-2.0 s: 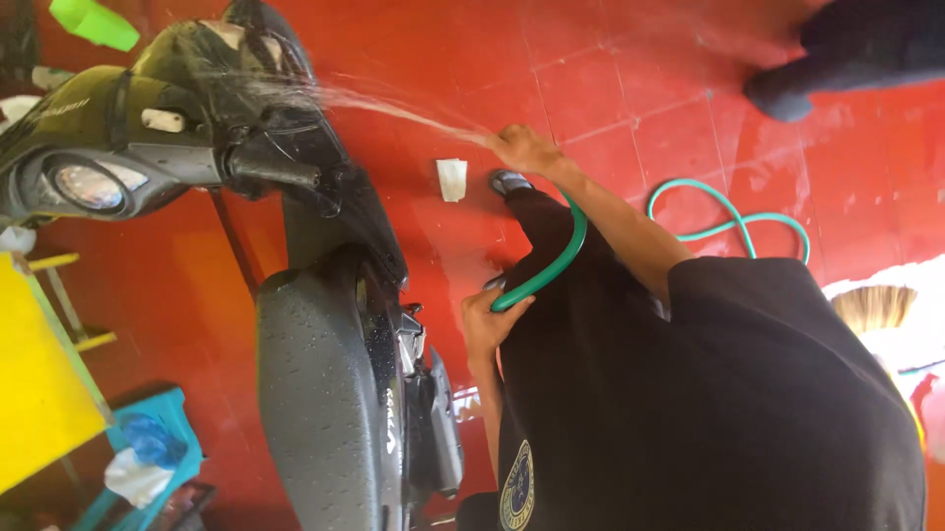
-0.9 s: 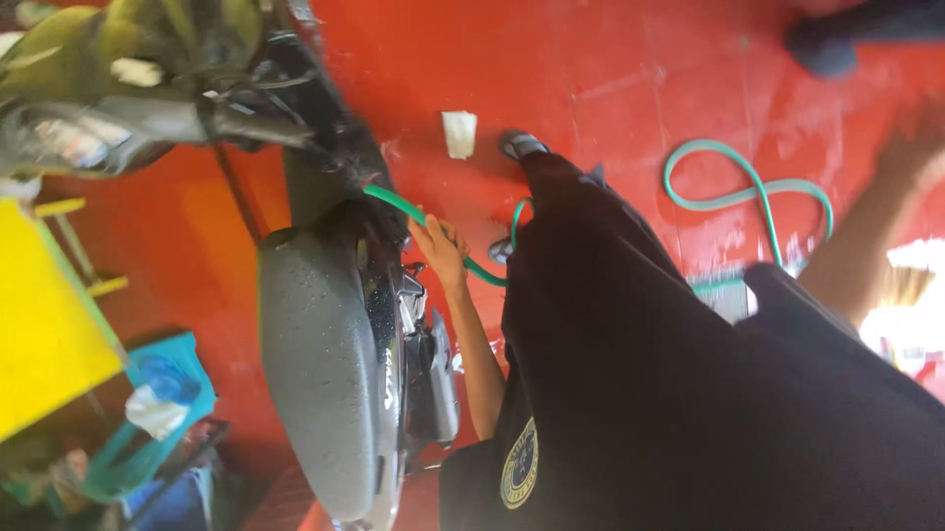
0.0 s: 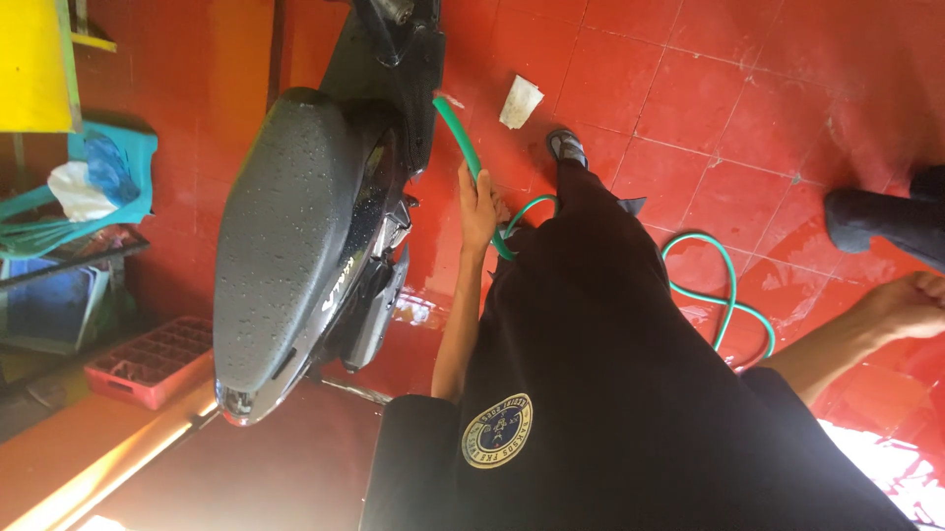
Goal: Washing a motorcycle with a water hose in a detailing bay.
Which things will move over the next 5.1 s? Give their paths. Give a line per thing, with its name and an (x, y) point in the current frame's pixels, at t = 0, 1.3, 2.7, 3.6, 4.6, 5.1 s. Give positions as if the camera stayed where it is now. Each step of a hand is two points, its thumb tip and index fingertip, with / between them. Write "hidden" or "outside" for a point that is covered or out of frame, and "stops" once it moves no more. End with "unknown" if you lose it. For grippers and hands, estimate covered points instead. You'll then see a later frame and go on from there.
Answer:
green water hose: (470, 155) (597, 53) (605, 44) outside outside outside
left hand: (480, 174)/(477, 151) (618, 76)/(611, 71) (630, 72)/(625, 68) outside outside outside

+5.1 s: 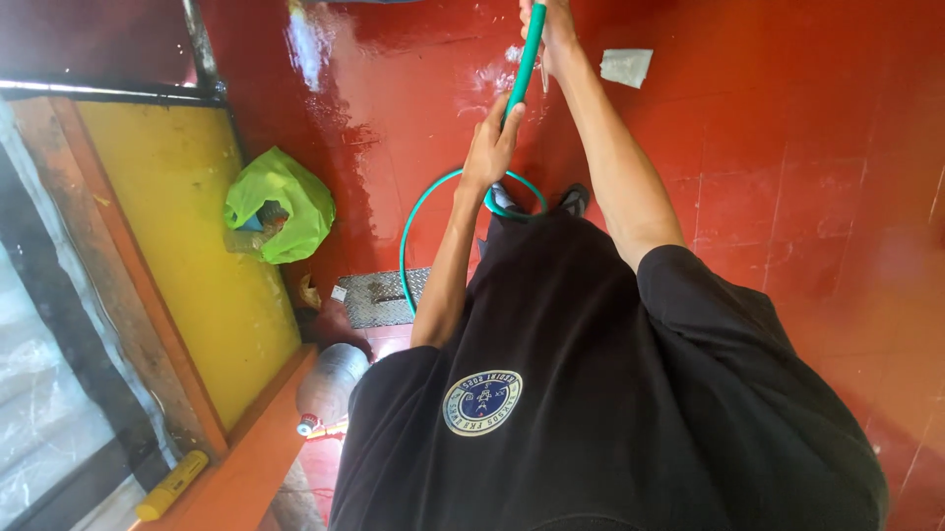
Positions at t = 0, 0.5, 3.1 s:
green water hose: (521, 81) (551, 93) (601, 52)
left hand: (520, 109)/(524, 104) (542, 122)/(546, 117) (583, 85)/(585, 51)
right hand: outside/(526, 18) outside/(563, 12) unknown

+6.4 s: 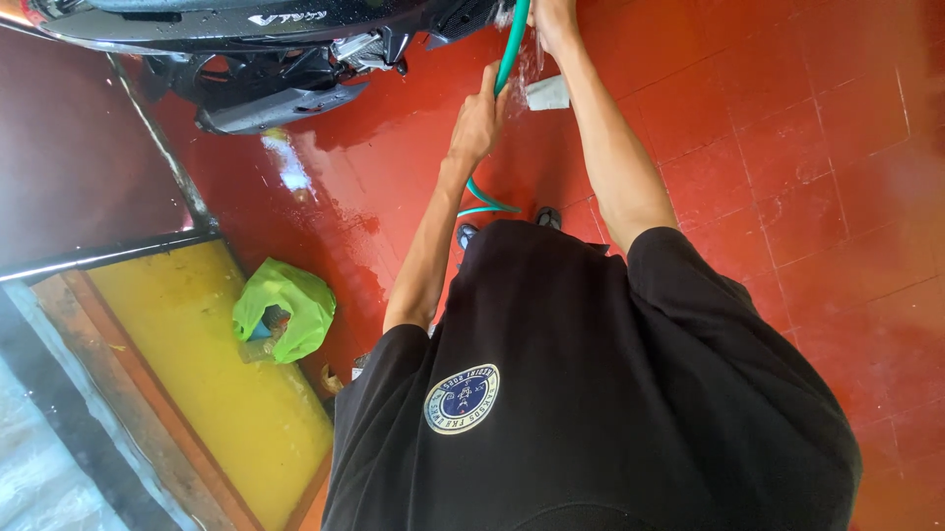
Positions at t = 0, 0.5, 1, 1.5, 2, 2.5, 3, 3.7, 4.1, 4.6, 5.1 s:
green water hose: (509, 59) (511, 62) (503, 92) (500, 102) (519, 110) (523, 106) (560, 96) (545, 139) (568, 144) (561, 164) (536, 171)
left hand: (507, 92)/(501, 68) (508, 94)/(507, 71) (495, 119)/(491, 97) (494, 129)/(493, 122) (514, 137)/(510, 141) (521, 134)/(515, 148) (562, 120)/(555, 129) (547, 103)/(552, 119) (513, 110)/(510, 107) (412, 208)/(417, 202) (379, 289)/(392, 299)

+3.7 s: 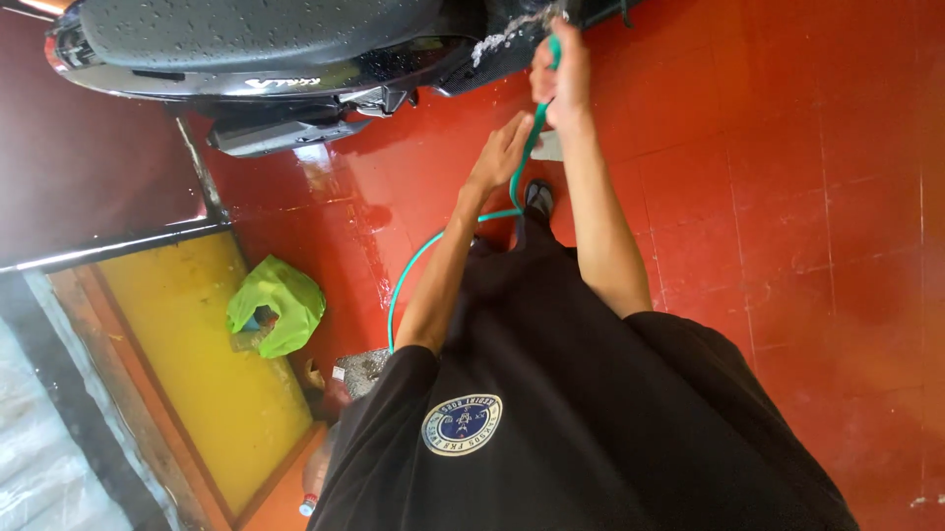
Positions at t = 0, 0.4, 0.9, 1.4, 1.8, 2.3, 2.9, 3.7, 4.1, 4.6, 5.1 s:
green water hose: (524, 155) (547, 161) (541, 180) (520, 184) (524, 186) (511, 182) (523, 203) (527, 204) (527, 201) (523, 200) (519, 197)
left hand: (529, 120)/(536, 135) (502, 121)/(502, 117) (405, 204)/(412, 198) (364, 279)/(377, 290) (373, 220)/(382, 227) (381, 245)/(386, 253) (380, 249)/(383, 255) (389, 238)/(392, 243) (392, 241)/(393, 244) (387, 244)/(386, 245) (389, 270)/(386, 269)
right hand: (562, 21)/(558, 64) (614, 17)/(602, 56) (631, 69)/(611, 97) (621, 90)/(602, 122) (599, 116)/(582, 140) (585, 130)/(572, 148) (609, 203)/(593, 220) (590, 217)/(582, 237) (585, 220)/(580, 240) (576, 239)/(570, 255) (581, 237)/(578, 255)

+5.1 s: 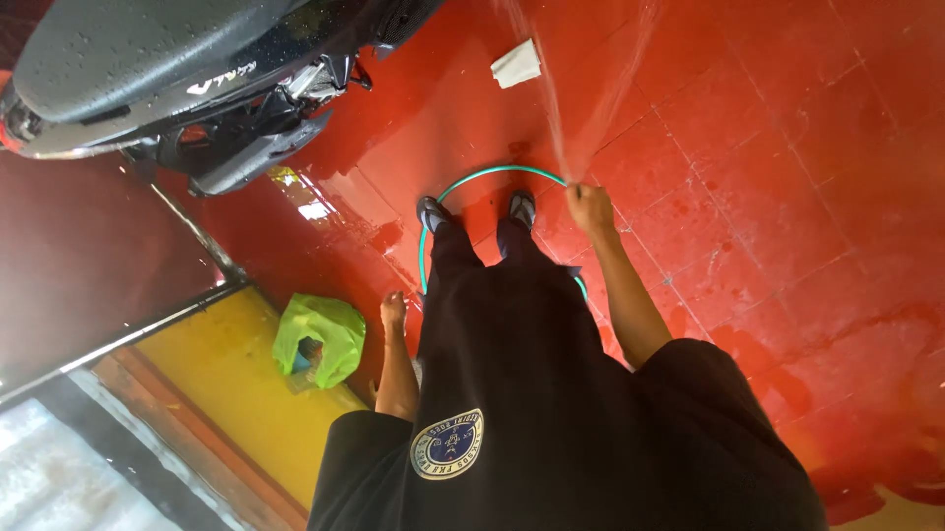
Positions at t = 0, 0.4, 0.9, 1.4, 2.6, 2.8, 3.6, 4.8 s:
green water hose: (495, 170) (478, 168) (443, 185) (419, 191) (432, 213) (431, 216) (429, 227) (421, 188)
left hand: (402, 286)/(400, 286) (408, 278)/(404, 279) (409, 266)/(408, 266) (449, 316)/(456, 320) (444, 302)/(448, 305) (433, 285)/(434, 289) (464, 318)/(472, 320) (424, 310)/(432, 314)
right hand: (571, 185)/(575, 204) (552, 193)/(563, 208) (501, 193)/(517, 204) (458, 163)/(476, 171) (480, 152)/(494, 160) (472, 173)/(485, 176) (470, 169)/(485, 174) (490, 154)/(508, 167)

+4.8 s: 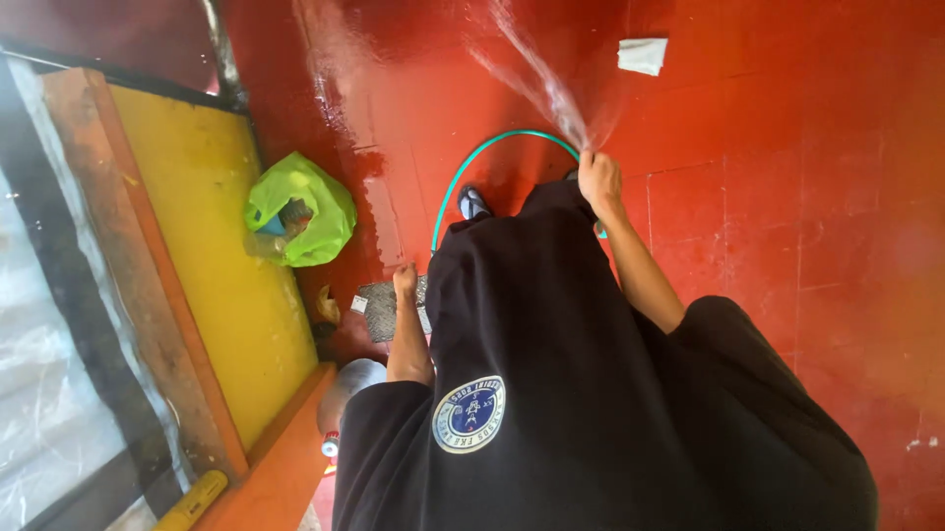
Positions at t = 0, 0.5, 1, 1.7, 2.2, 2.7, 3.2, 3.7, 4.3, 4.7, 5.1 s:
green water hose: (499, 137) (507, 130) (530, 126) (532, 143) (536, 140) (551, 145) (556, 154) (560, 160) (567, 166) (570, 169) (575, 163)
left hand: (417, 253)/(419, 261) (416, 247)/(415, 253) (421, 233)/(422, 242) (454, 177)/(451, 177) (439, 211)/(439, 207) (445, 233)/(441, 229) (453, 223)/(448, 221) (452, 211)/(444, 208) stops
right hand: (588, 148)/(589, 169) (570, 173)/(576, 191) (584, 145)/(585, 163) (641, 179)/(641, 198) (662, 188)/(661, 209) (669, 185)/(669, 194) (695, 193)/(677, 204) (693, 191)/(673, 201) (701, 188)/(682, 196) (696, 178)/(676, 192) (706, 176)/(686, 193)

